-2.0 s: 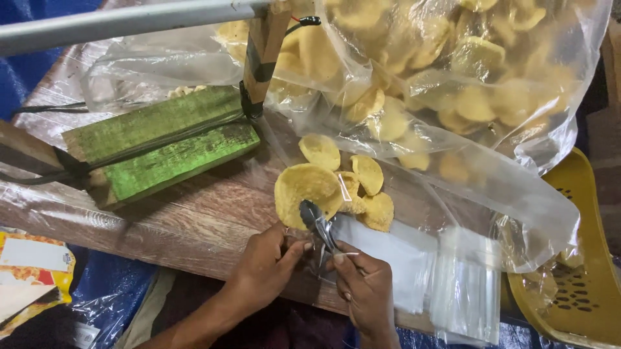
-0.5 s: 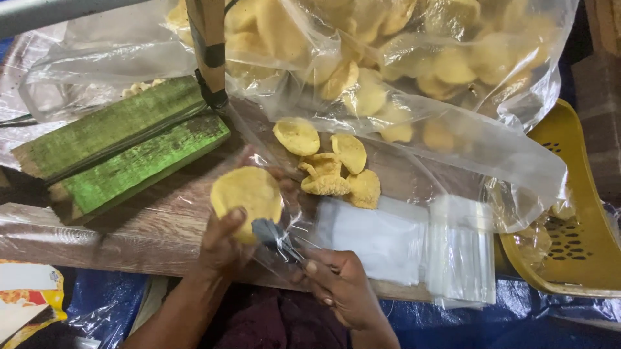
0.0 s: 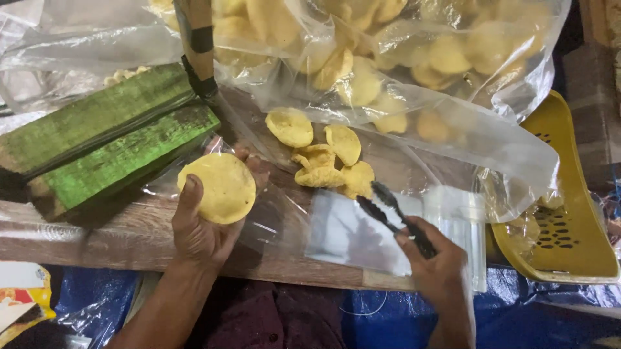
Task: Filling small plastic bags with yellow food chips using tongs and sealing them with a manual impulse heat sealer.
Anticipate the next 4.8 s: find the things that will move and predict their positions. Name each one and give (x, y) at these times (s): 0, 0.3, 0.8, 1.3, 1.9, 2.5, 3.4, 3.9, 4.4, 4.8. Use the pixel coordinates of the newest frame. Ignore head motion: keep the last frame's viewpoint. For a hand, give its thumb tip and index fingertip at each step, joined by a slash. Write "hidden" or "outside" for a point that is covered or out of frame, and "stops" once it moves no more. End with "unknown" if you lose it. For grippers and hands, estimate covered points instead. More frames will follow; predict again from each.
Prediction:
black metal tongs: (398, 219) (406, 218) (390, 219) (409, 266) (379, 259) (372, 260) (331, 243) (310, 232) (389, 211) (371, 184)
small clear plastic bag: (231, 202) (241, 212) (257, 213) (238, 178) (243, 173) (237, 172) (270, 197) (271, 198) (237, 182) (243, 190)
large round yellow chip: (217, 187) (218, 197) (244, 201) (229, 164) (231, 158) (224, 155) (260, 171) (258, 166) (218, 164) (226, 170)
rough round yellow chip: (357, 179) (357, 179) (368, 179) (361, 239) (341, 230) (331, 233) (293, 212) (278, 200) (249, 193) (255, 200)
left hand: (195, 182)/(221, 147) (189, 194)/(228, 157) (220, 198)/(252, 164) (192, 159)/(234, 117) (209, 156)/(228, 117) (208, 157)/(229, 131) (253, 186)/(270, 176) (272, 200)/(270, 176) (231, 187)/(235, 174) (237, 194)/(235, 178)
right hand: (400, 241)/(410, 217) (421, 236)/(410, 240) (401, 232)/(393, 228) (426, 283)/(404, 290) (394, 272)/(369, 271) (386, 277)/(363, 270) (341, 260)/(330, 241) (325, 249)/(310, 242) (388, 232)/(391, 211) (367, 200)/(386, 178)

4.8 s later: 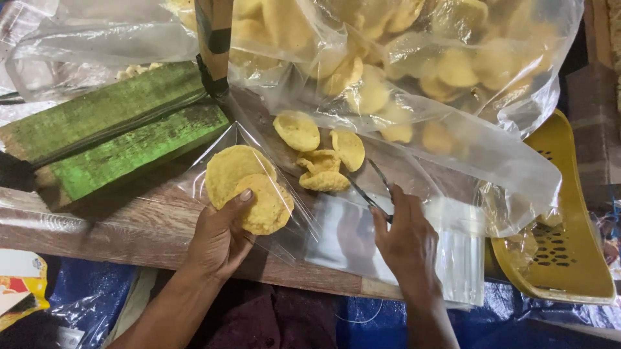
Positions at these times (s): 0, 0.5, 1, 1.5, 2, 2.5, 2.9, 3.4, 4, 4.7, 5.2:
black metal tongs: (377, 194) (364, 176) (367, 175) (362, 175) (381, 176) (372, 266) (342, 260) (327, 255) (329, 244) (344, 229) (357, 207)
small clear plastic bag: (252, 194) (256, 194) (256, 197) (257, 200) (252, 194) (248, 169) (255, 176) (268, 195) (276, 190) (234, 167) (280, 197)
large round yellow chip: (237, 174) (240, 173) (242, 177) (244, 178) (235, 172) (228, 141) (238, 150) (250, 159) (258, 154) (214, 138) (266, 169)
rough round yellow chip: (264, 205) (266, 207) (266, 208) (268, 212) (261, 204) (257, 174) (265, 185) (266, 193) (274, 187) (232, 170) (277, 188)
pale round yellow chip: (347, 148) (351, 148) (349, 152) (347, 150) (366, 145) (346, 235) (315, 232) (297, 227) (302, 214) (266, 188) (290, 211)
left hand: (247, 198)/(244, 181) (249, 200)/(246, 182) (249, 202)/(254, 188) (250, 205)/(256, 189) (229, 192)/(245, 191) (189, 149)/(228, 133) (204, 157)/(235, 141) (220, 164)/(249, 149) (247, 183)/(260, 166) (242, 179)/(252, 173) (266, 195)/(284, 190)
right hand: (373, 210)/(392, 188) (361, 190)/(382, 179) (366, 192)/(383, 182) (357, 187)/(382, 171) (382, 186)/(387, 177) (378, 272)/(362, 275) (348, 269)/(335, 268) (333, 262)/(320, 263) (337, 248)/(322, 246) (349, 250)/(348, 226) (350, 221)/(358, 192)

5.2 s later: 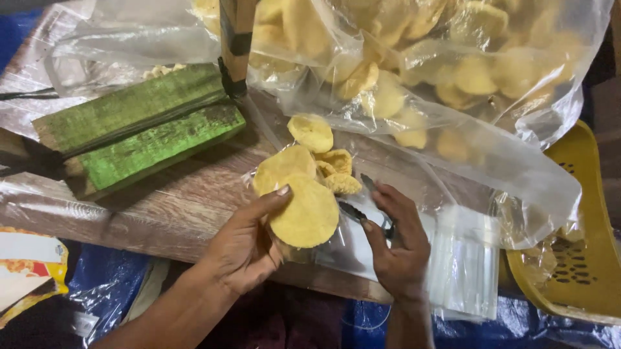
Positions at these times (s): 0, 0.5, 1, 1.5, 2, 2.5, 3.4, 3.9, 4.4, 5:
black metal tongs: (372, 212) (377, 218) (384, 227) (394, 239) stops
small clear plastic bag: (296, 199) (303, 213) (314, 205) (305, 203) (289, 204) (291, 197) (295, 201) (289, 204) stops
large round yellow chip: (283, 171) (291, 191) (309, 201) (303, 205) (287, 213) (287, 208) (293, 215) (286, 217) (286, 219) (285, 224)
rough round yellow chip: (293, 189) hidden hidden hidden (286, 207) hidden hidden (286, 207) (285, 211) (286, 214)
pale round yellow chip: (305, 212) (307, 220) (323, 209) (309, 196) (292, 191) (293, 189) (297, 193) (289, 191) (289, 196) (289, 197)
left hand: (283, 195)/(300, 192) (286, 209)/(306, 210) (253, 212)/(302, 249) (286, 213)/(280, 186) (260, 185)/(272, 162) (286, 191)/(295, 177) (290, 191)/(277, 142) (263, 174)/(274, 160) (275, 181)/(271, 164) (272, 184)/(270, 171)
right hand: (364, 225)/(374, 197) (339, 249)/(338, 238) (364, 185)/(370, 163) (357, 184)/(358, 174) (327, 198)/(325, 187) (315, 194)/(328, 191) (344, 183)/(349, 183) (345, 189)/(345, 181) (331, 186)/(335, 169) (341, 183)/(342, 176)

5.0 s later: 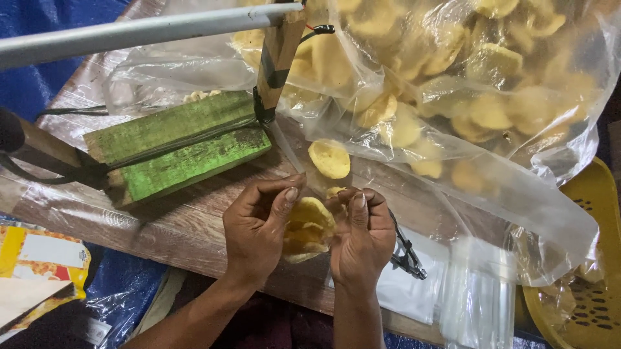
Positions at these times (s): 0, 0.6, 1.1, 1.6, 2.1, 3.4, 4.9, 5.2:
small clear plastic bag: (310, 223) (313, 217) (311, 213) (310, 207) (301, 201) (208, 163) (188, 144) (189, 143)
large round yellow chip: (306, 238) (308, 230) (306, 227) (305, 217) (296, 211) (215, 190) (197, 171) (198, 171)
rough round yellow chip: (307, 229) (310, 222) (309, 217) hidden hidden (208, 170) (188, 149) (188, 149)
pale round yellow chip: (310, 212) (315, 206) (313, 199) (308, 199) (298, 195) (204, 144) (179, 119) (179, 117)
left hand: (296, 199)/(295, 187) (290, 185)/(294, 186) (283, 176)/(289, 181) (284, 189)/(297, 169) (272, 189)/(278, 175) (130, 143)/(141, 139) (102, 123)/(98, 111) (100, 122)/(97, 104)
right hand: (360, 202)/(361, 195) (374, 198)/(369, 196) (368, 195)/(379, 198) (351, 203)/(358, 183) (343, 195)/(348, 175) (273, 110)/(261, 113) (255, 80)/(246, 84) (255, 77)/(247, 91)

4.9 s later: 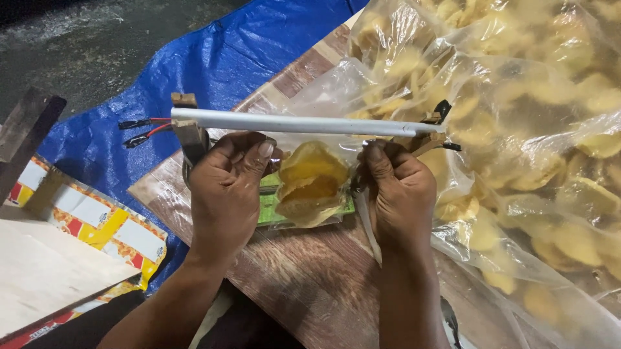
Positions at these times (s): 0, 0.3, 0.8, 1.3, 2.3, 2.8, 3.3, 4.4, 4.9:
black metal tongs: (449, 325) (449, 325) (449, 325) (449, 325) (449, 325) (449, 325) hidden outside outside
small clear plastic bag: (312, 182) (315, 182) (316, 183) (336, 212) (394, 317) (409, 336) outside outside outside
large round yellow chip: (310, 204) (312, 204) (313, 204) (329, 230) (353, 321) (369, 337) outside hidden hidden
rough round yellow chip: (310, 186) (312, 186) (313, 185) (330, 220) (360, 312) (375, 329) outside hidden hidden
pale round yellow chip: (313, 164) (315, 163) (316, 162) (335, 202) (377, 303) (388, 319) outside hidden hidden
left hand: (269, 153)/(269, 144) (270, 152)/(271, 140) (270, 149)/(273, 140) (302, 198)/(292, 160) (367, 284)/(365, 283) (380, 298)/(377, 299) (349, 267)/(349, 269) outside outside
right hand: (376, 152)/(365, 152) (377, 150)/(365, 157) (381, 149)/(370, 148) (396, 201)/(390, 196) (434, 317)/(426, 319) (411, 318)/(410, 324) outside outside outside

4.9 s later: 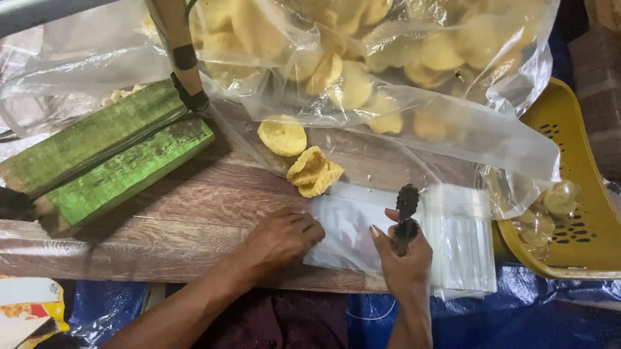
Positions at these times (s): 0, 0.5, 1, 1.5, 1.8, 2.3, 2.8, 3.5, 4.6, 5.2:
black metal tongs: (406, 221) (399, 224) (451, 232) (403, 230) (404, 236) (311, 230) (312, 235) (339, 218) (352, 206) (362, 223)
small clear plastic bag: (354, 233) (346, 239) (336, 222) (277, 230) (235, 230) (255, 240) (256, 247) (270, 250) (240, 252) (241, 243)
left hand: (314, 239)/(314, 238) (287, 236)/(311, 235) (271, 203)/(257, 201) (248, 202)/(241, 207) (235, 198)/(229, 188) (263, 220)/(256, 192) (270, 225)/(240, 205) (293, 251)/(254, 215) (261, 204)/(253, 192) (243, 184)/(241, 181)
right hand: (374, 234)/(384, 214) (369, 238)/(380, 221) (421, 221)/(432, 208) (379, 220)/(385, 204) (384, 217)/(391, 202) (262, 246)/(281, 216) (265, 242)/(274, 220) (302, 223)/(307, 205) (327, 224)/(345, 209) (289, 251)/(299, 226)

